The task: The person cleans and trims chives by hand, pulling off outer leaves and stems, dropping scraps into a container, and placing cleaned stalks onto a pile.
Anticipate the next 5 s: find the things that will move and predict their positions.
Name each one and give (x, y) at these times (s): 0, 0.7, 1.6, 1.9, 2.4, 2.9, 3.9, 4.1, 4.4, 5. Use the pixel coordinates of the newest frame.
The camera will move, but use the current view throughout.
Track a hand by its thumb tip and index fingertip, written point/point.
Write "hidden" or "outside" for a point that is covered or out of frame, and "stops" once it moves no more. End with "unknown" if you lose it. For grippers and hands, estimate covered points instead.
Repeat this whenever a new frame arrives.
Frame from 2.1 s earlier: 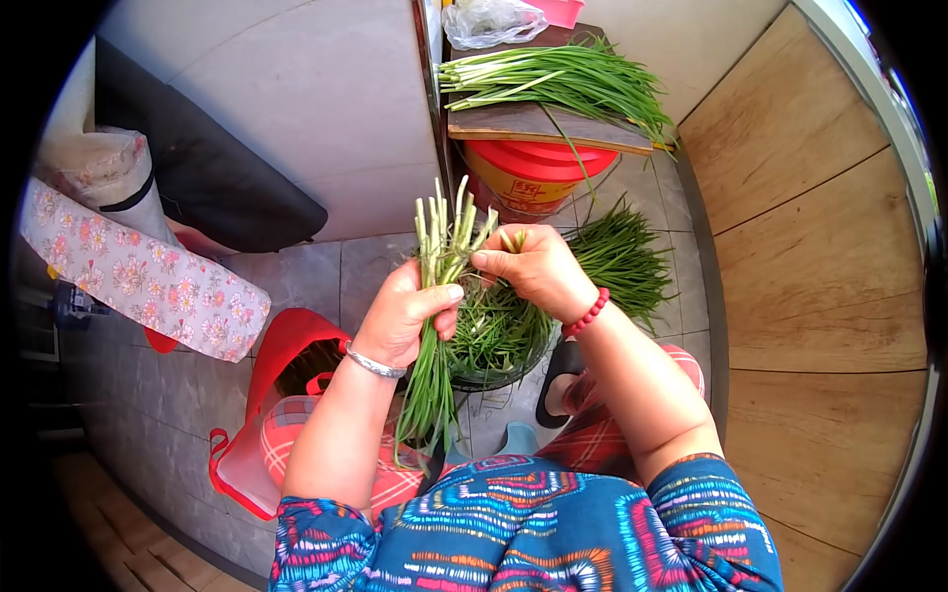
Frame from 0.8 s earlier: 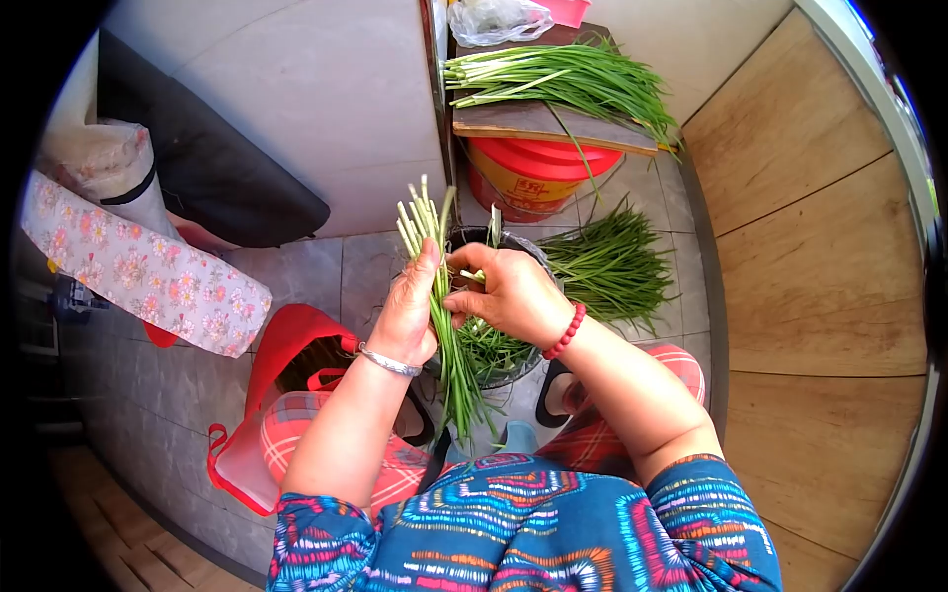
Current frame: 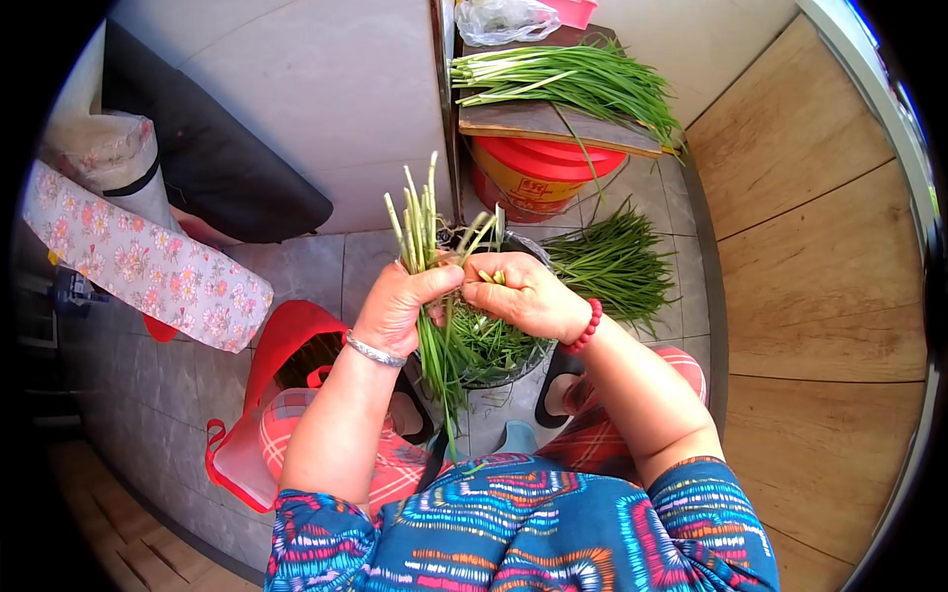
bunch of chives: (431, 303) (339, 274) (472, 263) (489, 249) (366, 275) (252, 350) (397, 294) (420, 285) (404, 289) (420, 296)
small bunch of chive stalks: (499, 284) (532, 266) hidden hidden (506, 273) (482, 317) (540, 280) (544, 270) (572, 257) (512, 268)
left hand: (457, 270)/(460, 263) (291, 215)/(302, 224) (417, 239)/(429, 214) (351, 218)/(364, 204) (328, 211)/(355, 226) (185, 284)/(206, 304) (437, 282)/(436, 255) (462, 278)/(453, 260) (441, 274)/(433, 260) (455, 276)/(447, 268)
right hand: (467, 291)/(480, 304) (518, 273)/(513, 263) (467, 289)/(456, 284) (476, 274)/(473, 274) (473, 291)/(495, 287) (403, 350)/(386, 326) (497, 271)/(482, 281) (504, 258)/(486, 276) (543, 223)/(525, 246) (473, 269)/(480, 270)

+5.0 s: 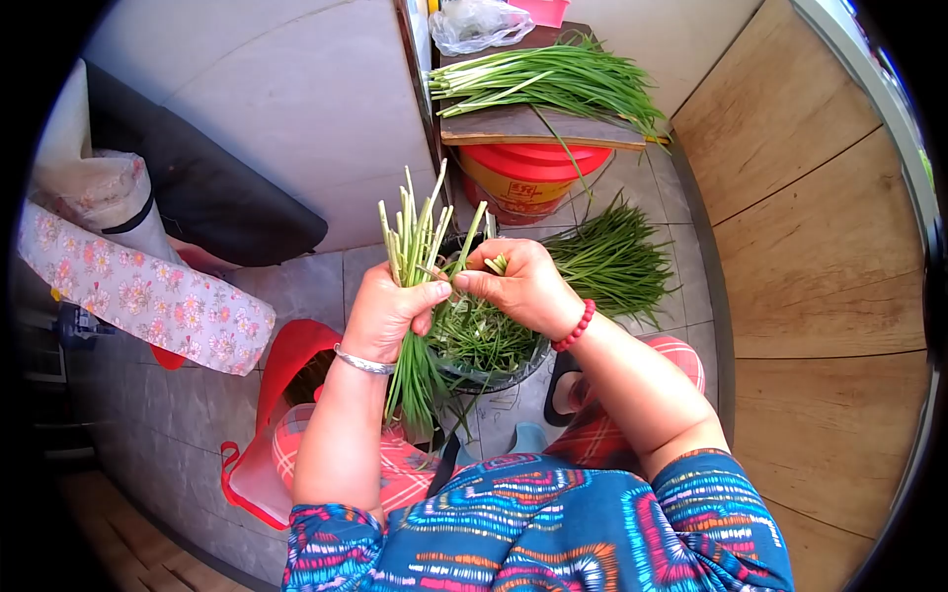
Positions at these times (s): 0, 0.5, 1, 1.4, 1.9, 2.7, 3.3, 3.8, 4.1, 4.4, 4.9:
bunch of chives: (413, 308) (368, 288) (390, 302) (428, 307) (415, 313) (362, 298) (329, 300) (336, 302) (348, 294) (365, 277) (408, 293)
small bunch of chive stalks: (501, 274) (550, 270) (509, 262) (526, 256) (543, 250) (530, 267) (577, 250) (715, 176) (678, 32) (527, 63) hidden
left hand: (445, 286)/(437, 278) (400, 268)/(392, 259) (415, 273)/(415, 267) (465, 293)/(462, 285) (429, 283)/(438, 280) (380, 256)/(383, 256) (329, 250)/(335, 254) (331, 254)/(341, 254) (353, 260)/(361, 260) (377, 260)/(380, 262) (419, 273)/(426, 262)
right hand: (462, 278)/(469, 278) (518, 224)/(516, 233) (472, 269)/(464, 243) (474, 251)/(486, 257) (499, 232)/(507, 236) (546, 195)/(536, 205) (637, 161)/(622, 164) (739, 70)/(721, 69) outside (442, 61)/(447, 58) (483, 177)/(484, 162)

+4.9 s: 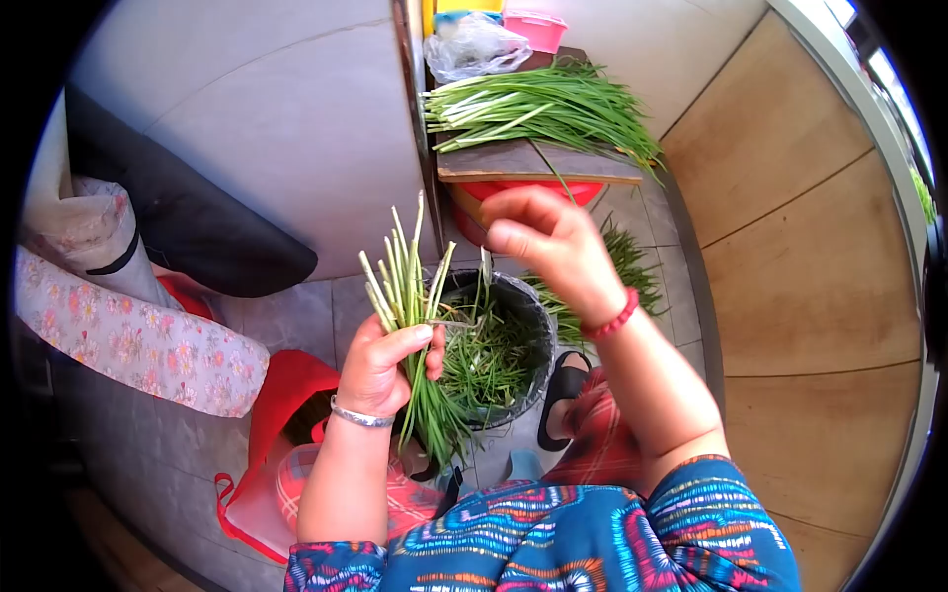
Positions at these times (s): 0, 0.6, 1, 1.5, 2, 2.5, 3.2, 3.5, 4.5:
bunch of chives: (415, 348) (400, 336) (438, 351) (408, 339) (430, 351) (437, 354) (435, 360) stops
small bunch of chive stalks: hidden (500, 334) (509, 338) (487, 322) (495, 327) (474, 325) (478, 327) (469, 321) (465, 325)
left hand: (426, 329)/(432, 316) (390, 294)/(396, 283) (463, 329)/(465, 331) (413, 299)/(416, 304) (462, 337)/(455, 334) (468, 336)/(462, 328) (469, 350)/(459, 348) (455, 349)/(448, 346) (460, 343)/(455, 341)
right hand: (493, 232)/(492, 213) (510, 270)/(503, 282) (512, 254)/(515, 272) (500, 282)/(496, 263) (501, 273)/(508, 263) (472, 319)/(474, 299) (516, 259)/(515, 264) (511, 271)/(520, 297) (525, 252)/(524, 269)

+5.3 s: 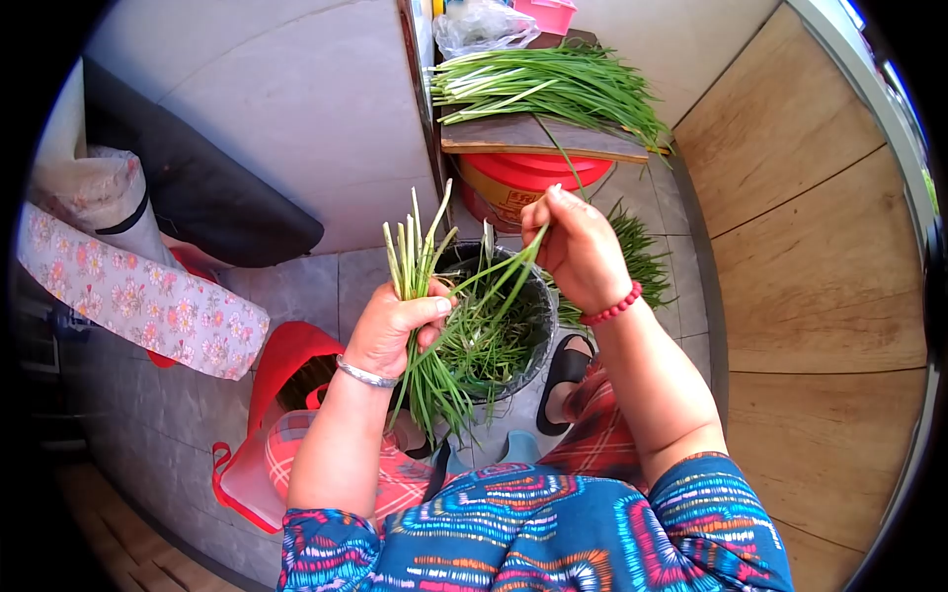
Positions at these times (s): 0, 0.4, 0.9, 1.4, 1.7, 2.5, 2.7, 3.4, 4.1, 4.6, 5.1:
bunch of chives: (418, 326) (428, 322) (396, 304) (406, 313) (429, 321) (379, 314) (400, 317) (421, 326) (408, 320) (426, 323) (410, 317)
small bunch of chive stalks: (518, 266) (517, 258) (512, 289) (518, 291) (517, 292) (510, 265) (504, 270) (515, 270) (504, 279) (539, 292) (537, 279)
left hand: (445, 304)/(446, 296) (446, 295)/(454, 294) (415, 271)/(421, 275) (423, 276)/(434, 283) (459, 304)/(456, 298) (393, 274)/(393, 267) (414, 281)/(420, 271) (447, 302)/(449, 309) (432, 289)/(432, 289) (451, 301)/(458, 299) (414, 266)/(421, 272)
right hand: (556, 186)/(543, 215) (477, 254)/(477, 255) (510, 220)/(510, 232) (511, 223)/(506, 233) (490, 235)/(487, 248) (513, 237)/(512, 240) (472, 280)/(473, 256) (475, 278)/(480, 281) (476, 303)/(489, 280) (512, 222)/(497, 242) (520, 217)/(509, 230)

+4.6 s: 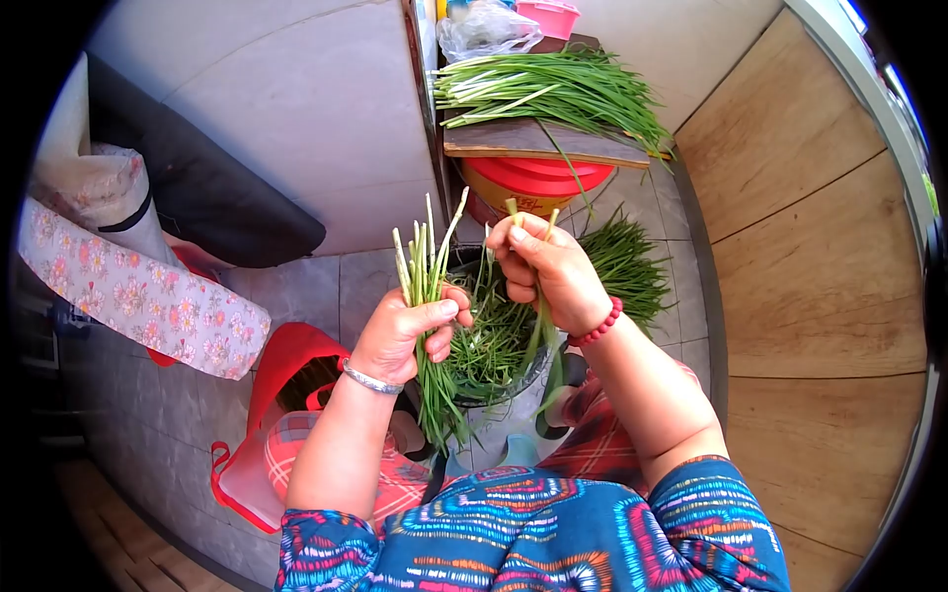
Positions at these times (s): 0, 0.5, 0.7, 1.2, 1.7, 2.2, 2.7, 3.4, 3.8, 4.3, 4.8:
bunch of chives: (428, 326) (412, 320) (357, 311) (421, 317) (424, 322) (393, 317) (436, 328) (424, 328) (415, 325) stops
small bunch of chive stalks: (541, 296) (539, 283) (549, 268) (536, 281) (508, 278) (548, 276) (512, 277) (522, 272) (574, 259) (552, 253) (523, 277)
left hand: (454, 304)/(460, 302) (417, 268)/(423, 275) (358, 250)/(361, 255) (456, 300)/(455, 299) (457, 300)/(452, 296) (419, 280)/(415, 277) (464, 304)/(459, 296) (452, 304)/(456, 311) (441, 295)/(445, 305) (443, 298)/(451, 311) (433, 289)/(440, 307)
right hand: (515, 226)/(499, 246) (523, 221)/(511, 234) (548, 204)/(533, 214) (520, 220)/(508, 234) (466, 284)/(471, 285) (544, 218)/(547, 227) (467, 277)/(476, 272) (487, 274)/(490, 281) (582, 196)/(569, 230) (503, 229)/(507, 226) (490, 283)/(496, 277)

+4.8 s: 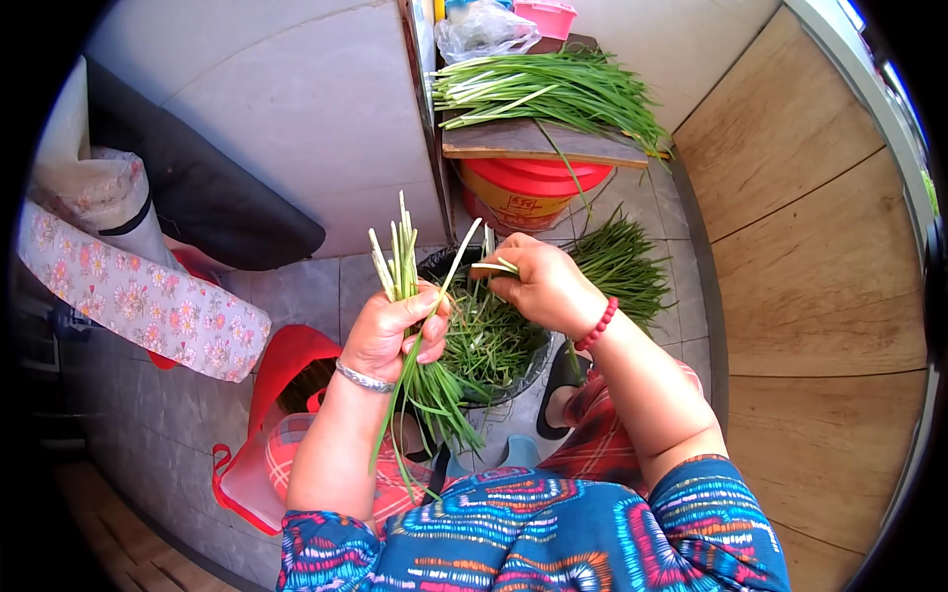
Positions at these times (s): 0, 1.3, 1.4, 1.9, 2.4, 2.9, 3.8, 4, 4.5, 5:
bunch of chives: (412, 326) (396, 320) (392, 323) (403, 329) (435, 320) (403, 307) (421, 320) (414, 315) (377, 312) (425, 322)
small bunch of chive stalks: (521, 278) (598, 368) (584, 381) (544, 375) (514, 298) (517, 294) (512, 292) (513, 292) (553, 283) (517, 293)
left hand: (431, 291)/(439, 309) (428, 284)/(432, 283) (421, 282)/(425, 277) (402, 283)/(419, 275) (444, 288)/(460, 288) (383, 265)/(404, 261) (451, 300)/(447, 296) (445, 298)/(440, 291) (403, 280)/(399, 276) (452, 304)/(451, 301)
right hand: (489, 284)/(494, 278) (602, 280)/(600, 303) (596, 307)/(586, 322) (540, 304)/(529, 339) (471, 255)/(472, 268) (500, 240)/(505, 247) (461, 287)/(468, 293) (470, 277)/(480, 288) (542, 215)/(542, 238) (469, 268)/(479, 281)

